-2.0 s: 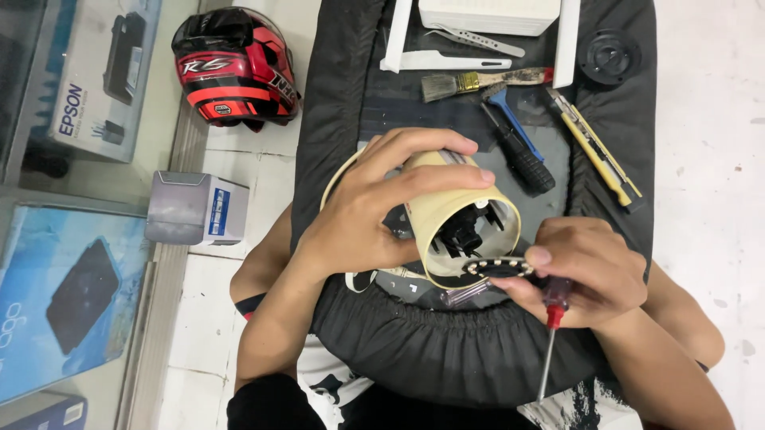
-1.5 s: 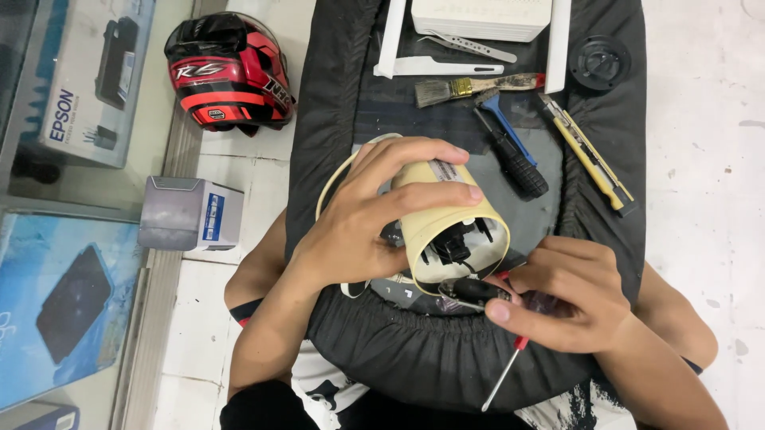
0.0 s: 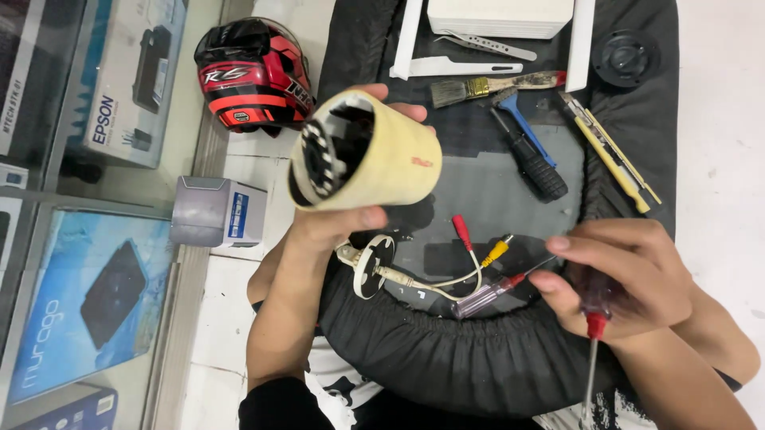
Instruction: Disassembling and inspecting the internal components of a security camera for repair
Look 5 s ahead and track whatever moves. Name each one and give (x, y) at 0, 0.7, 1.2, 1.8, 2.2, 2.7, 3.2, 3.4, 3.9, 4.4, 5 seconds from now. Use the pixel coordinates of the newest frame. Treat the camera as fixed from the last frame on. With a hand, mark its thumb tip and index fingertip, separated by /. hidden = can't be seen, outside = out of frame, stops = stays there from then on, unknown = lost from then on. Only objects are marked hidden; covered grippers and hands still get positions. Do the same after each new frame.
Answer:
cream security camera housing: (366, 153) (357, 115) (400, 107) (431, 118) (434, 120) (404, 137) (409, 145) (412, 150) (422, 170) (434, 187) (524, 304)
black round LED ring board: (319, 159) hidden hidden hidden hidden hidden hidden hidden hidden (401, 188) (526, 358)
long screwdriver with purple and red handle: (595, 322) (556, 287) (569, 268) (579, 267) (598, 269) (559, 228) (552, 235) (524, 242) (549, 236) (530, 224) (569, 204)
left hand: (376, 219)/(380, 94) (331, 155)/(401, 83) (358, 113)/(450, 107) (382, 107)/(485, 130) (394, 109)/(485, 121) (414, 154)/(447, 107) (445, 181)/(450, 122) (460, 189)/(462, 133) (475, 214)/(489, 162) (512, 240)/(454, 145) (535, 304)/(558, 251)
right hand: (543, 272)/(561, 235) (496, 247)/(500, 227) (511, 227)/(504, 214) (512, 229)/(514, 216) (529, 235)/(513, 228) (504, 190)/(485, 203) (499, 204)/(490, 232) (483, 207)/(469, 217) (482, 224)/(469, 232) (481, 226)/(477, 231) (500, 212)/(488, 188)

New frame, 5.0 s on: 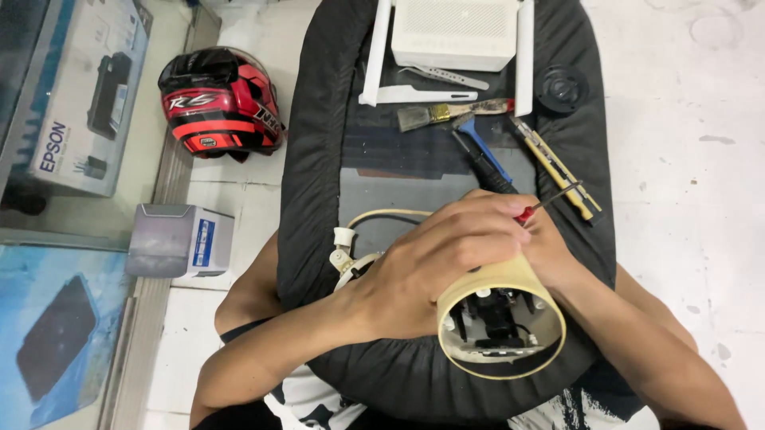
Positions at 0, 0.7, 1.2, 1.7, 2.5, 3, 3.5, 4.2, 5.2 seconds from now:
cream security camera housing: (496, 305) (460, 248) (456, 242) (454, 240) (447, 236) (448, 235) (445, 234) (448, 242) (451, 247)
black round LED ring board: (502, 350) (477, 300) (474, 302) (471, 305) (453, 297) (457, 298) (456, 292) (460, 304) (464, 304)
long screwdriver with purple and red handle: (527, 214) (576, 371) (561, 367) (557, 372) (553, 371) (556, 371) (552, 366) (553, 328) (577, 311)
left hand: (506, 301)/(521, 251) (463, 220)/(478, 227) (463, 239)/(465, 200) (461, 241)/(464, 197) (453, 226)/(462, 194) (451, 233)/(462, 199) (444, 225)/(458, 195) (430, 221)/(476, 225) (455, 252)/(472, 215)
right hand: (468, 223)/(456, 202) (513, 303)/(517, 284) (518, 297)/(512, 297) (513, 305)/(510, 302) (503, 303)/(499, 296) (498, 296)/(503, 294) (500, 300)/(501, 285) (468, 283)/(511, 251) (482, 271)/(482, 228)

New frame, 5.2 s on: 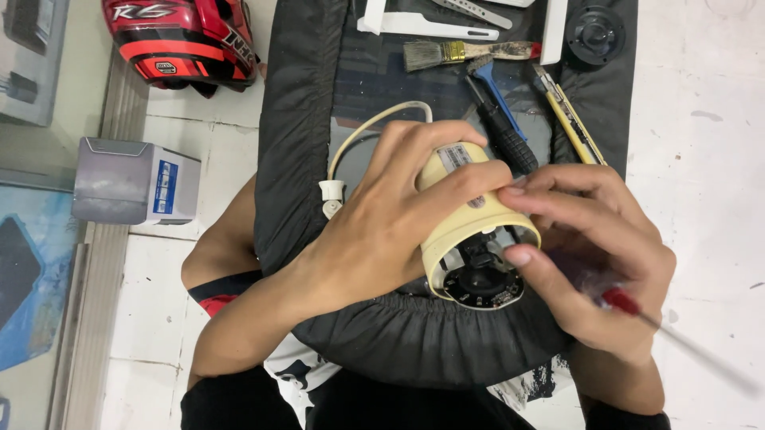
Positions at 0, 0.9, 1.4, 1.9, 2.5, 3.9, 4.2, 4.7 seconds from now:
cream security camera housing: (472, 215) (470, 216) (468, 216) (462, 199) (451, 182) (453, 188) (448, 185) (457, 192)
black round LED ring board: (484, 283) (480, 285) (480, 281) (471, 266) (474, 292) (496, 323) (461, 314) (452, 297)
long screwdriver with purple and red handle: (622, 301) (617, 273) (597, 290) (601, 322) (577, 352) (607, 374) (571, 384) (532, 371)
left hand: (476, 221)/(506, 178) (462, 199)/(503, 185) (452, 196)/(496, 179) (421, 196)/(477, 152) (447, 167)/(449, 130) (463, 193)/(446, 113) (461, 180)/(450, 112) (448, 175)/(453, 122)
right hand: (506, 246)/(513, 195) (488, 269)/(512, 209) (487, 262)/(515, 208) (509, 300)/(523, 257) (503, 279)/(514, 289) (527, 311)/(542, 317) (490, 312)/(502, 321) (463, 325)/(469, 312)

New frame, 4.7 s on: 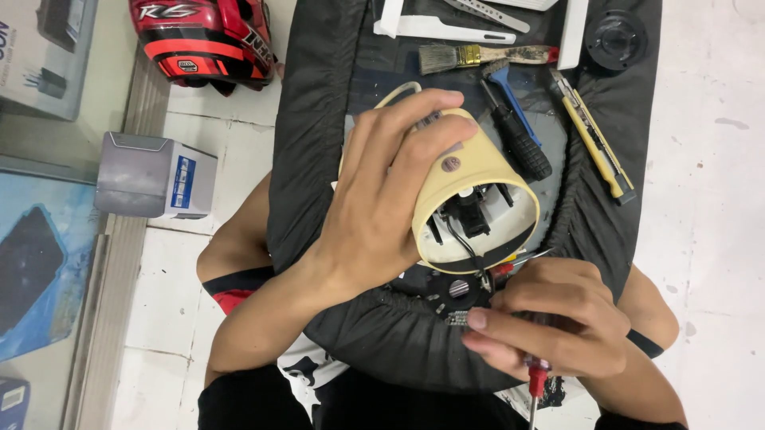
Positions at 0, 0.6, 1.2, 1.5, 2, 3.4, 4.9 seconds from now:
black round LED ring board: (460, 299) (464, 300) (459, 291) (461, 279) (470, 277) (472, 282) (471, 290)
long screwdriver with purple and red handle: (538, 376) (601, 288) (616, 283) (584, 266) (536, 251) (529, 244) (520, 248)
left hand: (459, 178)/(466, 125) (474, 200)/(462, 131) (463, 192)/(427, 144) (459, 184)/(431, 142) (463, 190)/(445, 152) (445, 205)/(458, 154) (429, 195)/(482, 148)
right hand: (470, 328)/(476, 314) (590, 291)/(593, 207) (609, 281)/(627, 270) (597, 257)/(591, 258) (543, 239)/(540, 248) (535, 236)/(524, 237) (527, 249)/(527, 244)

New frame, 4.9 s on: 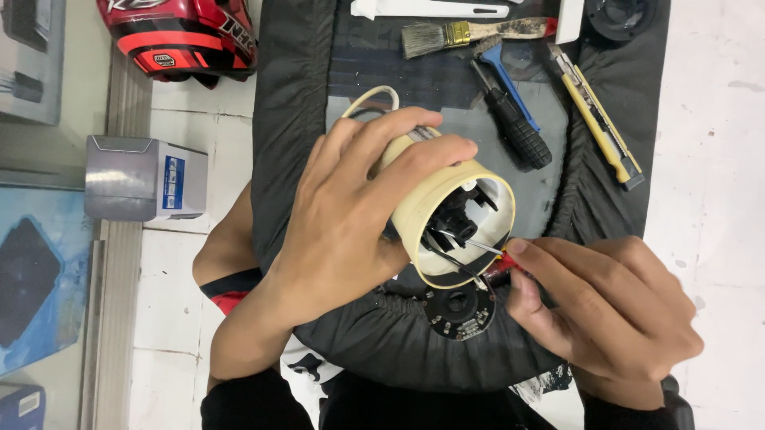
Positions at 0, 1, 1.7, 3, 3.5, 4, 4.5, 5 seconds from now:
cream security camera housing: (448, 205) (463, 214) (462, 227) (479, 222) (474, 222) (472, 229) (470, 233) (469, 236)
black round LED ring board: (459, 307) (474, 307) hidden hidden (492, 324) (485, 335) (476, 345) (463, 351)
long screwdriver with purple and red handle: (512, 258) (562, 308) (582, 313) (557, 329) (609, 328) (640, 287) (641, 276) (637, 284)
left hand: (412, 200)/(464, 150) (415, 188)/(493, 175) (468, 183)/(503, 189) (473, 200)/(509, 177) (463, 207)/(497, 161) (465, 216)/(496, 166) (469, 219)/(501, 177) (469, 226)/(493, 173)
right hand: (519, 261)/(519, 253) (483, 254)/(515, 239) (500, 272)/(539, 243) (507, 261)/(527, 251) (543, 285)/(561, 250) (581, 218)/(619, 206) (577, 224)/(608, 194) (575, 226)/(601, 202)

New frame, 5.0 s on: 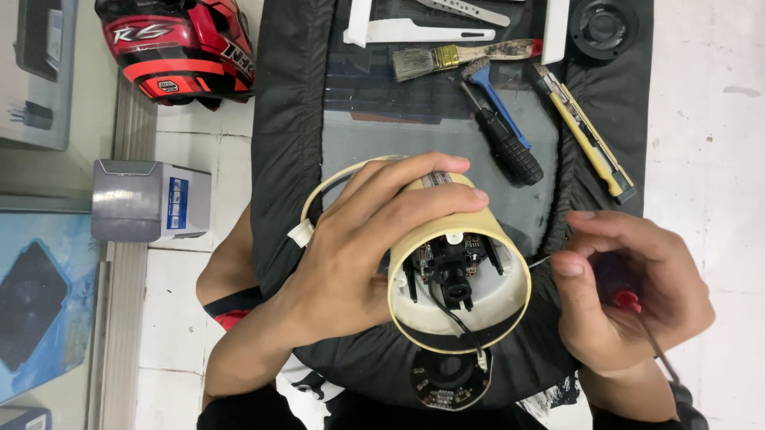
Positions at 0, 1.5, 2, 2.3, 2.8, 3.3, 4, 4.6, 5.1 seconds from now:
black round LED ring board: (451, 375) (458, 370) (463, 378) (464, 379) (457, 374) (454, 366) (451, 357) (474, 344) (474, 357)
long screwdriver with purple and red handle: (626, 301) (588, 185) (513, 211) (523, 219) (535, 233) (541, 231) (508, 214) stops
left hand: (454, 250)/(476, 199) (450, 246)/(478, 202) (453, 255)/(473, 192) (455, 249)/(476, 197) (461, 265)/(477, 207) (455, 254)/(479, 208) (454, 245)/(481, 214) (432, 227)/(497, 218) (448, 253)/(500, 225)
right hand: (563, 244)/(588, 219) (551, 196)/(575, 141) (509, 233)/(500, 184) (511, 231)/(505, 183) (524, 213)/(513, 191) (521, 201)/(517, 198) (549, 211)/(554, 204) (512, 251)/(524, 229) (514, 254)/(521, 243)

